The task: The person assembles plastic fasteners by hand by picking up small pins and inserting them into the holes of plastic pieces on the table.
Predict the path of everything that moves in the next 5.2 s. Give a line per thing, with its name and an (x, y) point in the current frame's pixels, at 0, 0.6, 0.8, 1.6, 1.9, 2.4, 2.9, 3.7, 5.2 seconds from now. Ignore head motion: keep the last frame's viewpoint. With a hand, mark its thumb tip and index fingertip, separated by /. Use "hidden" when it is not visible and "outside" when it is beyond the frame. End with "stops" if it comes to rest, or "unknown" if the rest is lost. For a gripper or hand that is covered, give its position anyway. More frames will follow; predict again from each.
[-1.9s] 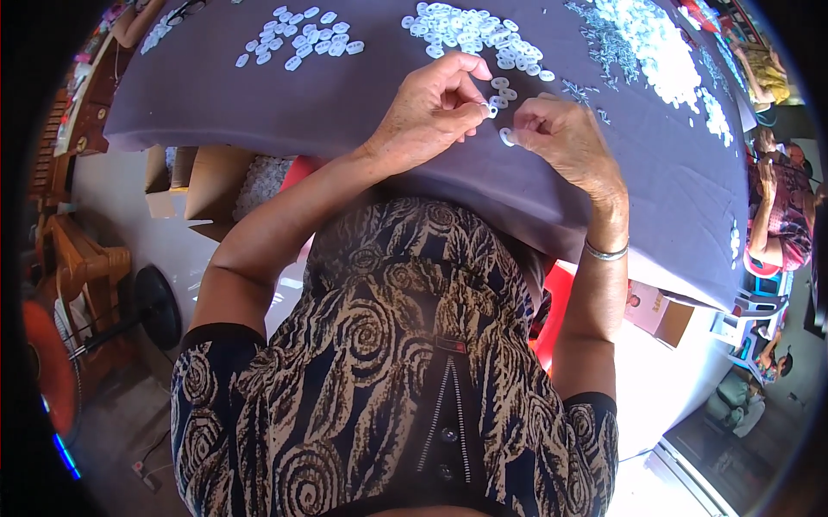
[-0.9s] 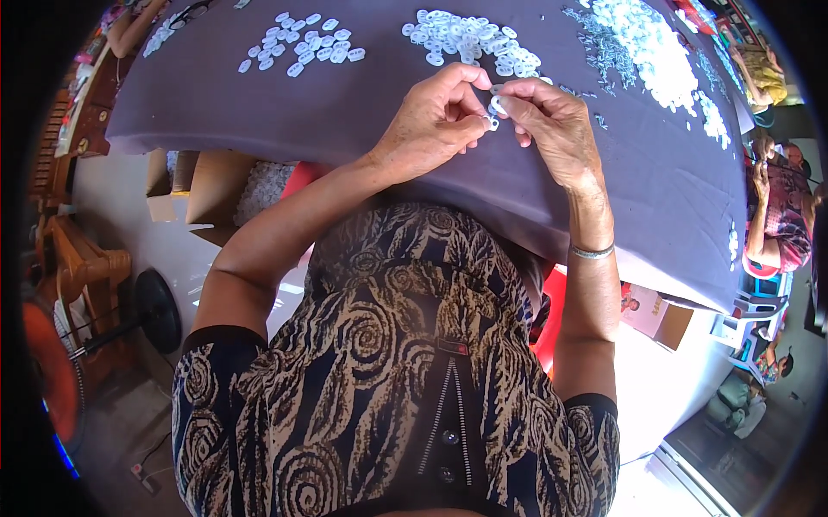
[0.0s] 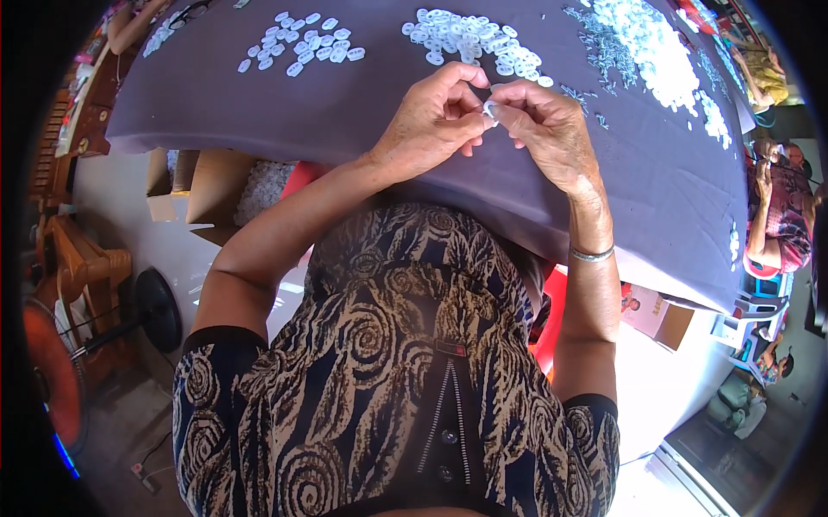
white oval two-hole plastic piece: (492, 120) (493, 104) (492, 106) (492, 109) (487, 116) (471, 107) hidden hidden hidden
left hand: (490, 122)/(488, 87) (487, 112)/(489, 85) (487, 112)/(489, 87) (487, 109)/(493, 87) (482, 107)/(499, 88) (494, 104)/(513, 99) (475, 89)/(489, 106) (477, 80)/(477, 77) (389, 42)/(380, 27)
right hand: (500, 107)/(492, 101) (493, 125)/(491, 96) (491, 125)/(489, 97) (479, 126)/(490, 97) (474, 126)/(491, 111) (459, 116)/(448, 118) (451, 118)/(442, 112) (489, 94)/(500, 92) (521, 116)/(528, 109)

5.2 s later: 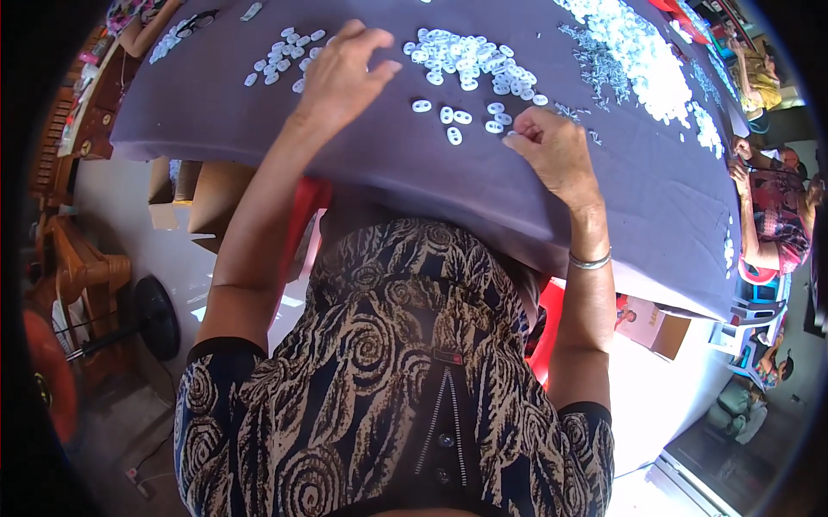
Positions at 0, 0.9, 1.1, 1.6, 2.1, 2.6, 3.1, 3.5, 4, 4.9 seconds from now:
white oval two-hole plastic piece: (422, 106) (423, 104) (423, 103) (436, 101) (439, 99) (442, 96) (443, 97) (443, 95) (442, 95) (436, 78)
white oval two-hole plastic piece: (540, 100) (539, 99) (539, 99) (492, 103) hidden hidden hidden hidden hidden hidden
left hand: (390, 63)/(381, 48) (440, 117)/(432, 93) (438, 110)/(430, 90) (439, 109)/(433, 91) (440, 106)/(435, 90) (432, 99)/(437, 86) (432, 98)/(437, 84) (432, 98)/(435, 89) (433, 98)/(436, 85) (436, 86)/(441, 72)
right hand: (515, 134)/(522, 127) (531, 108)/(532, 92) (550, 106)/(552, 93) (510, 109)/(512, 94) (505, 110)/(505, 93) (512, 71)/(510, 63) (517, 96)/(516, 89) (474, 98)/(476, 89) (471, 108)/(481, 104) (491, 84)/(494, 79)

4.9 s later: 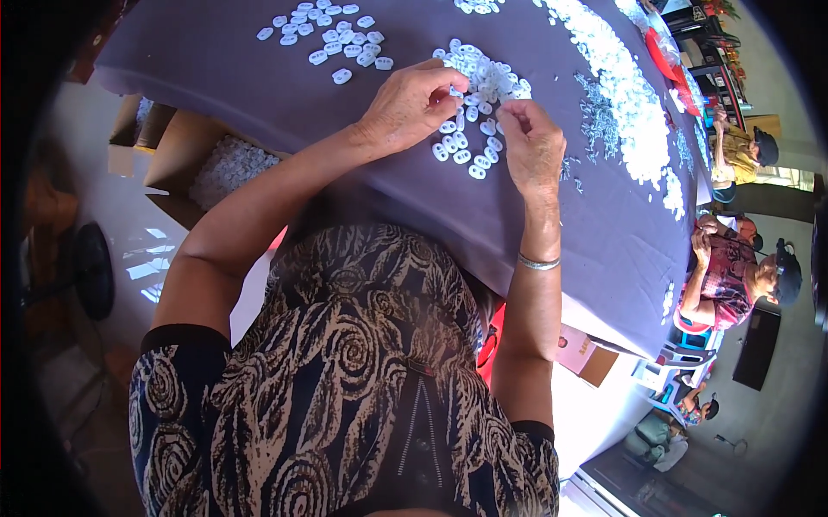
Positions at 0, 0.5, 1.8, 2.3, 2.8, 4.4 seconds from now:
white oval two-hole plastic piece: (457, 93) (458, 94) (490, 118) (484, 117) (485, 113) (492, 121)
left hand: (455, 101)/(465, 89) (455, 101)/(468, 89) (481, 119)/(497, 96) (481, 117)/(494, 99) (479, 111)/(489, 96) (488, 118)/(495, 109)
right hand: (504, 113)/(507, 109) (484, 130)/(493, 118) (500, 121)/(501, 111) (494, 125)/(493, 115) (492, 122)/(491, 113) (504, 121)/(499, 125)

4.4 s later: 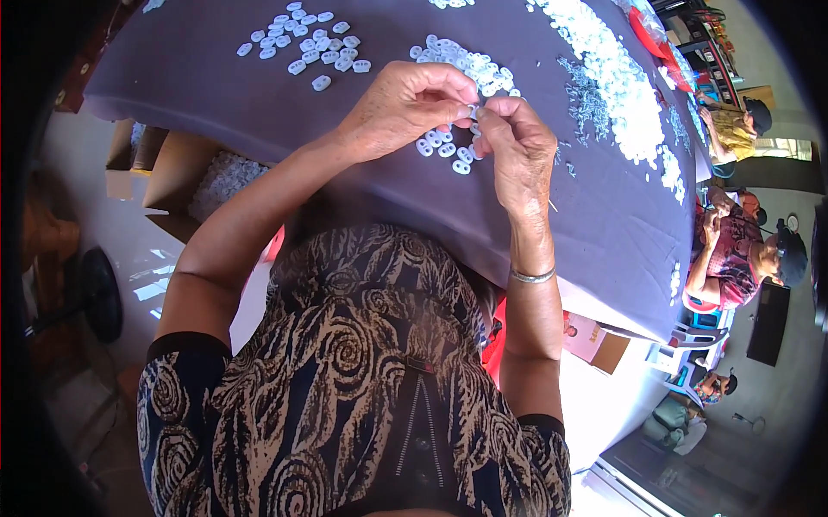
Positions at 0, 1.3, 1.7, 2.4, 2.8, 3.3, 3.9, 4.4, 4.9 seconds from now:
small metal pin: hidden hidden hidden (516, 105) (485, 100) (474, 111) (467, 108) (466, 109) (482, 105)
left hand: (467, 109)/(473, 99) (450, 100)/(455, 86) (461, 119)/(466, 105) (463, 118)/(465, 108) (464, 118)/(469, 107) (464, 124)/(472, 106) stops
right hand: (484, 111)/(480, 115) (518, 117)/(526, 116) (523, 112)/(527, 115) (517, 108)/(521, 113) (490, 105)/(495, 100) (479, 108)/(487, 101) (479, 108)/(486, 101) (478, 110)/(483, 105) (487, 105)/(492, 107)

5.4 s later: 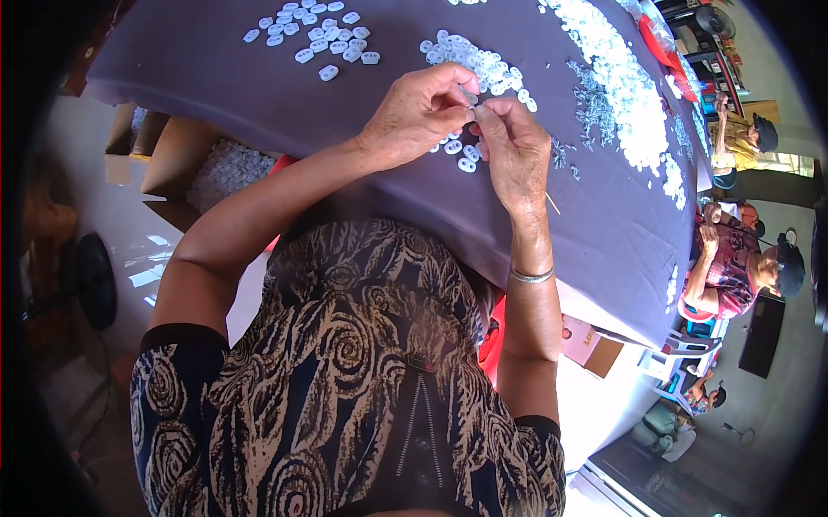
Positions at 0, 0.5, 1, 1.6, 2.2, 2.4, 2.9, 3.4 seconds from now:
white oval plastic cover: (530, 105) (530, 105) (530, 105) (530, 105) (528, 105) (528, 105) (520, 122) (498, 117)
right hand: (484, 109)/(479, 113) (482, 109)/(481, 113) (481, 112)/(481, 114) (548, 113)/(550, 109) (536, 102)/(534, 95) (536, 110)/(532, 101) (521, 124)/(525, 117) (500, 112)/(494, 106)

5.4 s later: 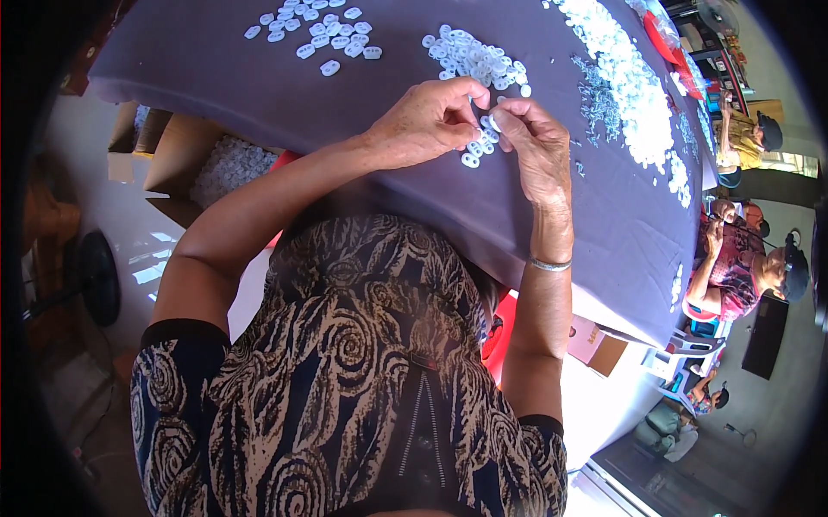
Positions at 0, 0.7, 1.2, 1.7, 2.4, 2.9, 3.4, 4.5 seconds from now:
white oval two-hole plastic piece: (481, 133) (481, 127) (476, 120) (482, 114) (476, 119) (478, 120) (476, 123) hidden
left hand: (475, 134)/(486, 107) (472, 131)/(484, 111) (471, 126)/(479, 103) (467, 116)/(477, 96) stops

